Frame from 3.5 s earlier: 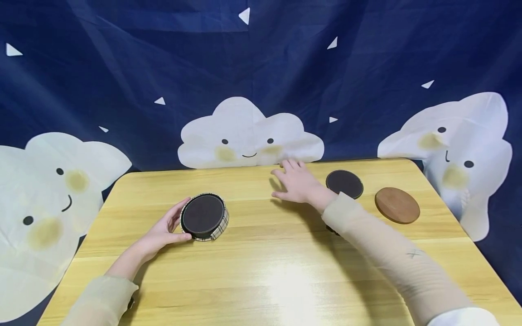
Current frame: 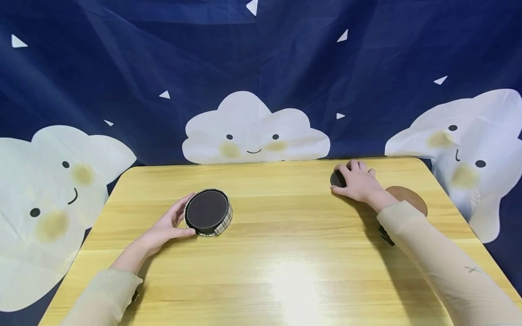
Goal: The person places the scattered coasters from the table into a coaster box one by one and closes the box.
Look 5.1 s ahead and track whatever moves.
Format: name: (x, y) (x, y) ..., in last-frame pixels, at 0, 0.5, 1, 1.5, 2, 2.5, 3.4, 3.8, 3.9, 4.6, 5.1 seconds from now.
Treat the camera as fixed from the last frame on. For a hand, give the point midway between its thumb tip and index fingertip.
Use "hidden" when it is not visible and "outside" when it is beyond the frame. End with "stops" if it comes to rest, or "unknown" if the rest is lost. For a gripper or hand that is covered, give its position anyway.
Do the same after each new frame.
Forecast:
dark round coaster: (349, 181) (347, 180) (338, 178) (323, 178) (304, 179) (286, 181) (261, 186) (250, 188) (249, 188) (226, 199) (214, 205)
right hand: (332, 179) (330, 179) (322, 178) (308, 176) (288, 179) (270, 182) (245, 187) (234, 192) (232, 194) (209, 206) (197, 213)

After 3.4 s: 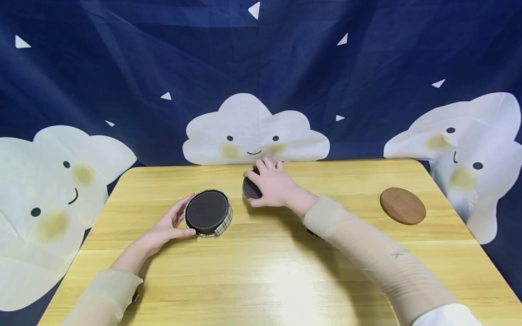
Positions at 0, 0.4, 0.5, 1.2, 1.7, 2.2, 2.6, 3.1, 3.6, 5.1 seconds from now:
dark round coaster: (261, 187) (251, 189) (249, 189) (226, 199) (215, 206) (210, 208) stops
right hand: (245, 188) (234, 193) (232, 194) (209, 206) (197, 213) (193, 214) (191, 216) (188, 219) (188, 219) (207, 209)

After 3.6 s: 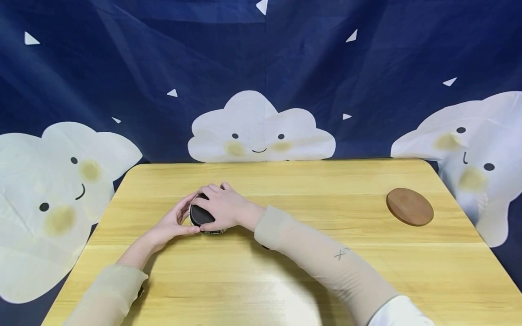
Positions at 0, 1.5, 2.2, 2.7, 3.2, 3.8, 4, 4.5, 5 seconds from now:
right hand: (193, 216) (212, 206) (254, 193) (288, 185) (320, 182) (355, 183) (363, 185) (380, 193) (388, 195)

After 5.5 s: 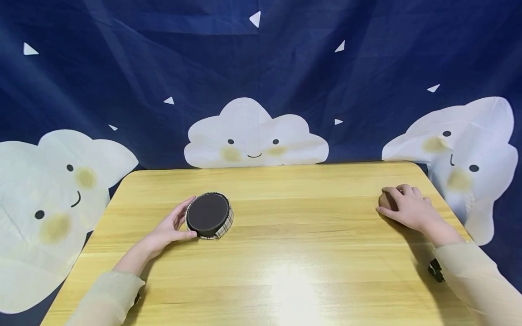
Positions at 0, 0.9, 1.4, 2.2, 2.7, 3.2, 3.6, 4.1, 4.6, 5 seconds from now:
brown round wooden lid: (400, 206) (387, 199) (362, 191) (321, 182) (297, 182) (276, 185) (259, 189) (238, 195) (223, 203) (212, 209)
right hand: (380, 199) (368, 193) (344, 185) (302, 178) (278, 181) (257, 185) (241, 191) (219, 199) (206, 209) (195, 215)

